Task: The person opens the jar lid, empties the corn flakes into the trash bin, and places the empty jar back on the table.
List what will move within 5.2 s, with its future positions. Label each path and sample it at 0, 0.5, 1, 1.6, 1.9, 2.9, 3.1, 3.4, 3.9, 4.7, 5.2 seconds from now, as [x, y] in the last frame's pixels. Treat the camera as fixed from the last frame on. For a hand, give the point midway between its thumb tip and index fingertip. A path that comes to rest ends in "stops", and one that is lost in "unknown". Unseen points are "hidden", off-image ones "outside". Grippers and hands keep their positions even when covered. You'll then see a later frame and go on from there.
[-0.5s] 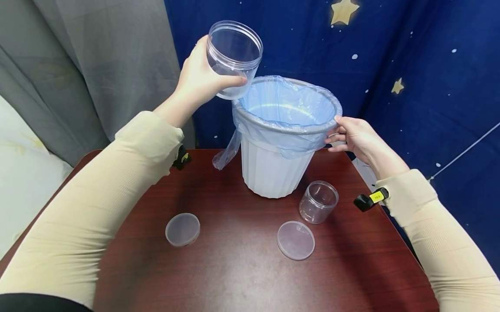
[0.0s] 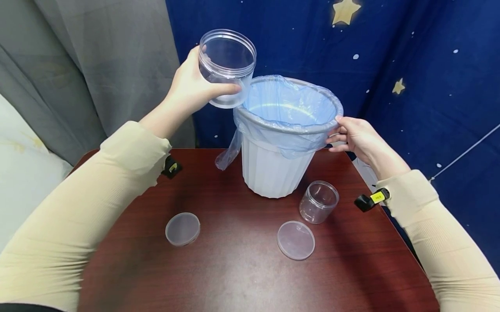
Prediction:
clear plastic jar: [227, 68] [214, 76] [208, 95] [205, 119] [204, 132] [214, 178] [217, 184] [220, 194] [222, 204] [224, 212] [224, 215]
left hand: [217, 64] [203, 73] [198, 92] [196, 118] [196, 131] [207, 178] [210, 185] [213, 194] [214, 203] [217, 212] [217, 216]

